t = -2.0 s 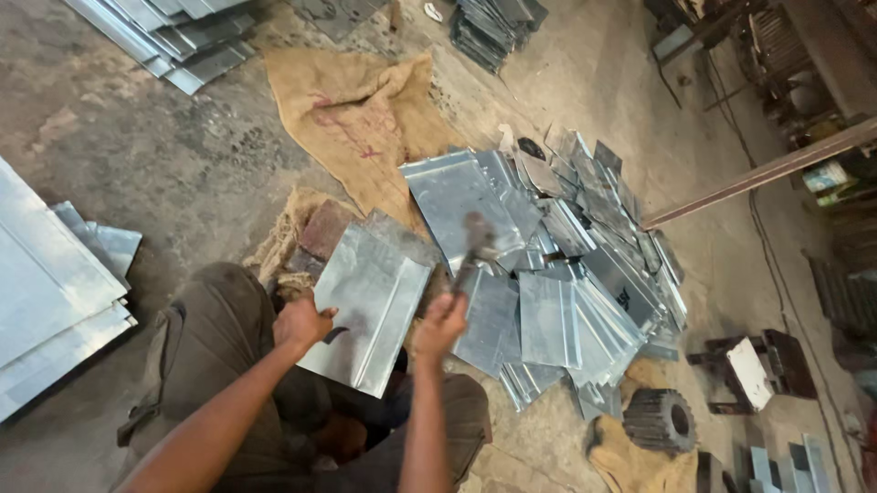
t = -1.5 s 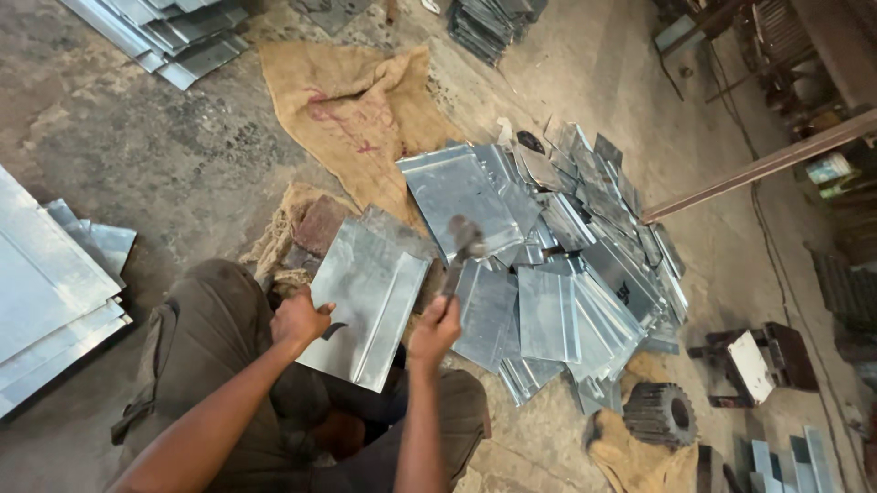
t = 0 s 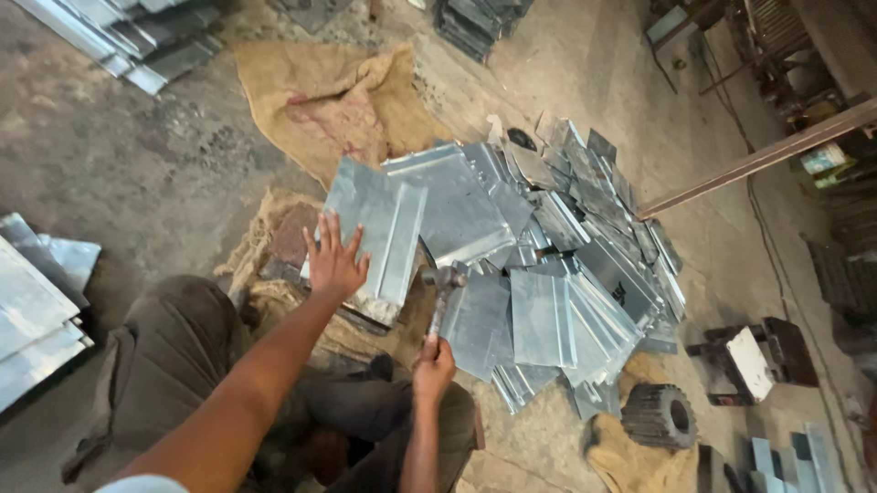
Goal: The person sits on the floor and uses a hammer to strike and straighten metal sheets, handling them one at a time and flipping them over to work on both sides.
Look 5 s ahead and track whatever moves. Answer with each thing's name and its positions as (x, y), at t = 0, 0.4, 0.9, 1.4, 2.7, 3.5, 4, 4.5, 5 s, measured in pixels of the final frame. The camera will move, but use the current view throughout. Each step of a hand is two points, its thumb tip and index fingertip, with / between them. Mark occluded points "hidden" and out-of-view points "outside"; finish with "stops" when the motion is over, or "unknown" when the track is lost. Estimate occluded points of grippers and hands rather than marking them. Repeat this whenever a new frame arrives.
ball-peen hammer: (438, 310) (396, 313) (706, 380) (419, 291) (463, 308) (395, 313) (528, 363) (588, 334) (475, 295)
left hand: (367, 257)/(356, 224) (364, 232)/(323, 227) (361, 234)/(322, 233) (359, 229)/(319, 225) (354, 223)/(316, 220) (354, 226)/(319, 225) (350, 227)/(315, 225) stops
right hand: (432, 336)/(422, 343) (397, 327)/(383, 337) (627, 375)/(580, 336) (447, 317)/(431, 328) (485, 348)/(499, 348) (398, 327)/(390, 349) (462, 342)/(471, 340) (523, 342)/(508, 330) (454, 320)/(442, 324)

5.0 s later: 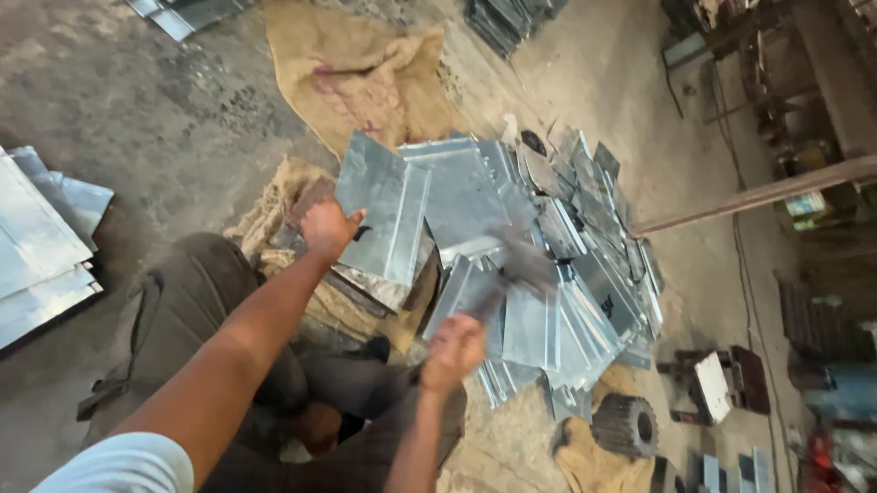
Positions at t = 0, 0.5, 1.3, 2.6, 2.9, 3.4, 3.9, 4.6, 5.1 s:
ball-peen hammer: (491, 297) (444, 294) (515, 318) (411, 304) (432, 310) (438, 338) (456, 354) (451, 353) (412, 304)
galvanized metal sheet with ridged edge: (380, 210) (380, 219) (378, 228) (369, 217) (370, 232) (374, 230) (411, 262) (372, 294) (337, 311)
left hand: (365, 219)/(332, 208) (365, 220)/(332, 211) (361, 225)/(328, 212) (353, 221)/(321, 206) (352, 231)/(319, 217) (351, 219)/(331, 196) (360, 263)/(371, 252) (358, 310)/(336, 284) (298, 313)/(289, 292)
right hand: (468, 319)/(453, 321) (436, 318)/(422, 331) (480, 340)/(526, 326) (400, 335)/(415, 315) (404, 344)/(427, 325) (430, 352)/(447, 337) (449, 366)/(466, 356) (437, 366)/(452, 353) (403, 330)/(415, 308)

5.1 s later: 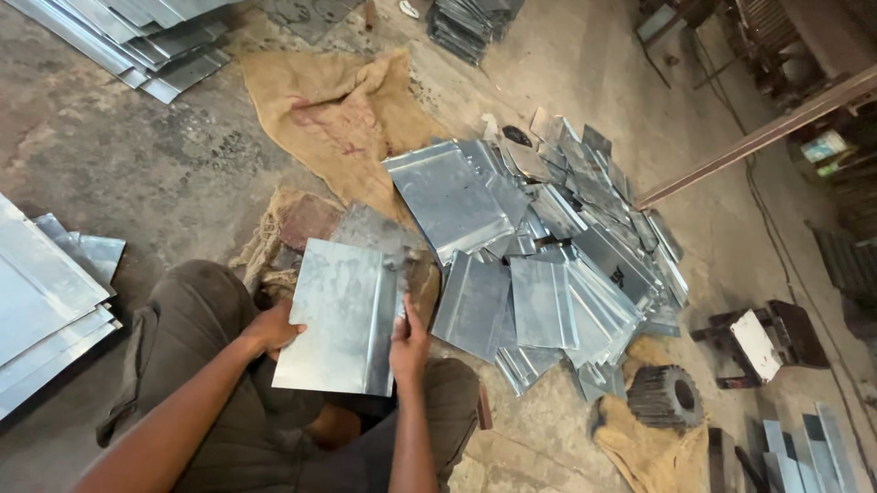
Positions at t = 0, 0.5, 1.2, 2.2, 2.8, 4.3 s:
ball-peen hammer: (403, 294) (392, 311) (424, 291) (457, 281) (432, 274) (419, 260)
left hand: (303, 325)/(293, 308) (328, 316)/(301, 304) (325, 308)/(297, 294) (323, 302)/(295, 299) (319, 296)/(295, 293) (313, 295)/(287, 295)
right hand: (399, 319)/(407, 298) (396, 318)/(382, 327) (409, 307)/(400, 313) (431, 299)/(432, 304) (416, 300)/(411, 308) (415, 297)/(426, 286)

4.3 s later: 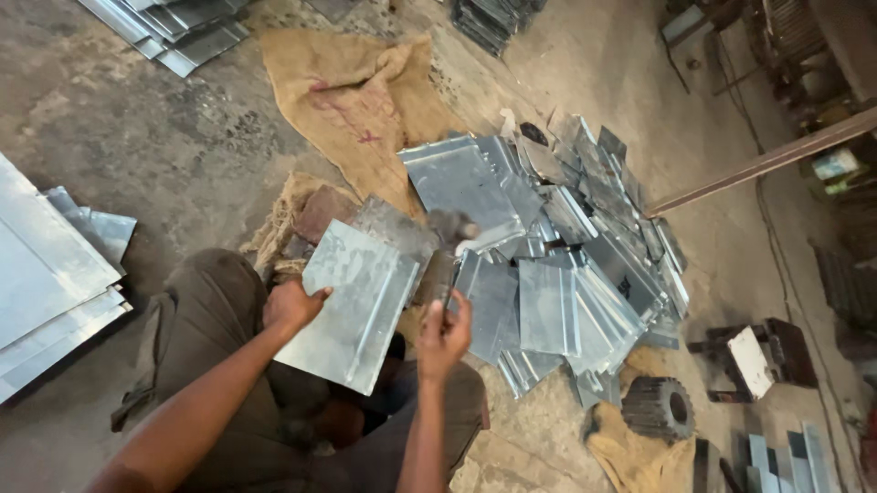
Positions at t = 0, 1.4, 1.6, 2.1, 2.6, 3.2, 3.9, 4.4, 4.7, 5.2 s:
ball-peen hammer: (445, 274) (405, 313) (441, 301) (420, 296) (436, 304) (422, 296) (567, 316) (486, 291) (533, 289) (513, 293)
galvanized metal sheet with ridged edge: (349, 307) (347, 317) (349, 313) (347, 316) (373, 258) (386, 219) (387, 217) (381, 217) (381, 216) (380, 222)
left hand: (331, 296)/(303, 293) (329, 303)/(301, 300) (330, 302)/(302, 300) (331, 301)/(303, 298) (351, 251)/(313, 236) (387, 246)/(374, 216) (387, 242)/(377, 212) (379, 244)/(376, 220) (377, 240)/(374, 215) (375, 246)/(370, 222)
right hand: (438, 312)/(450, 300) (407, 334)/(417, 324) (429, 339)/(440, 326) (411, 326)/(423, 316) (428, 333)/(438, 326) (417, 321)/(425, 316) (534, 324)/(514, 305) (485, 316)/(467, 315) (512, 308)/(500, 285) (492, 310)/(476, 306)

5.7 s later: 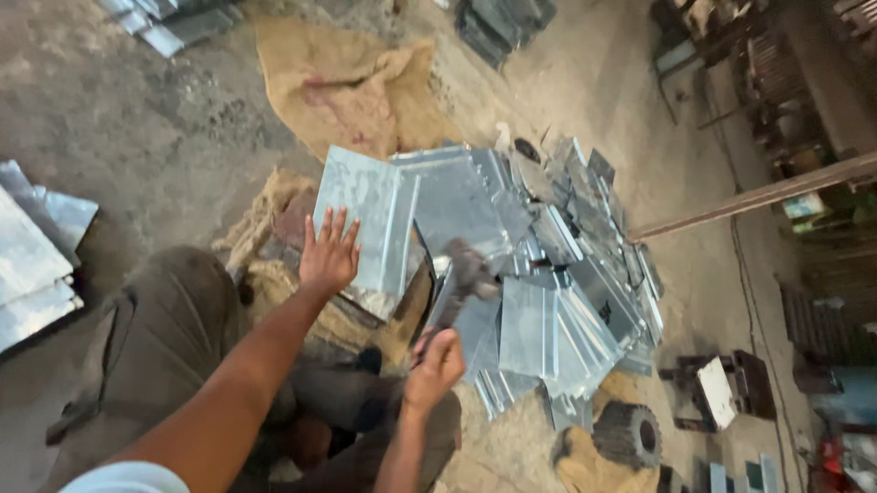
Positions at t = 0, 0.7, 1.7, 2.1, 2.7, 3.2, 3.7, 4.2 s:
ball-peen hammer: (451, 307) (489, 332) (504, 347) (403, 300) (410, 327) (389, 310) (394, 317) (396, 336)
galvanized metal sheet with ridged edge: (363, 222) (361, 221) (366, 237) (362, 224) (358, 231) (359, 216) (358, 224) (353, 240)
left hand: (358, 251)/(357, 223) (355, 249)/(354, 222) (357, 265)/(357, 237) (356, 254)/(357, 225) (350, 254)/(352, 226) (350, 252)/(351, 224) (353, 253)/(353, 225) (343, 269)/(341, 240)
right hand: (447, 334)/(426, 338) (468, 350)/(459, 337) (470, 367)/(516, 352) (397, 328)/(413, 303) (400, 348)/(421, 329) (381, 335)/(400, 310) (391, 348)/(404, 324) (392, 361)/(401, 344)

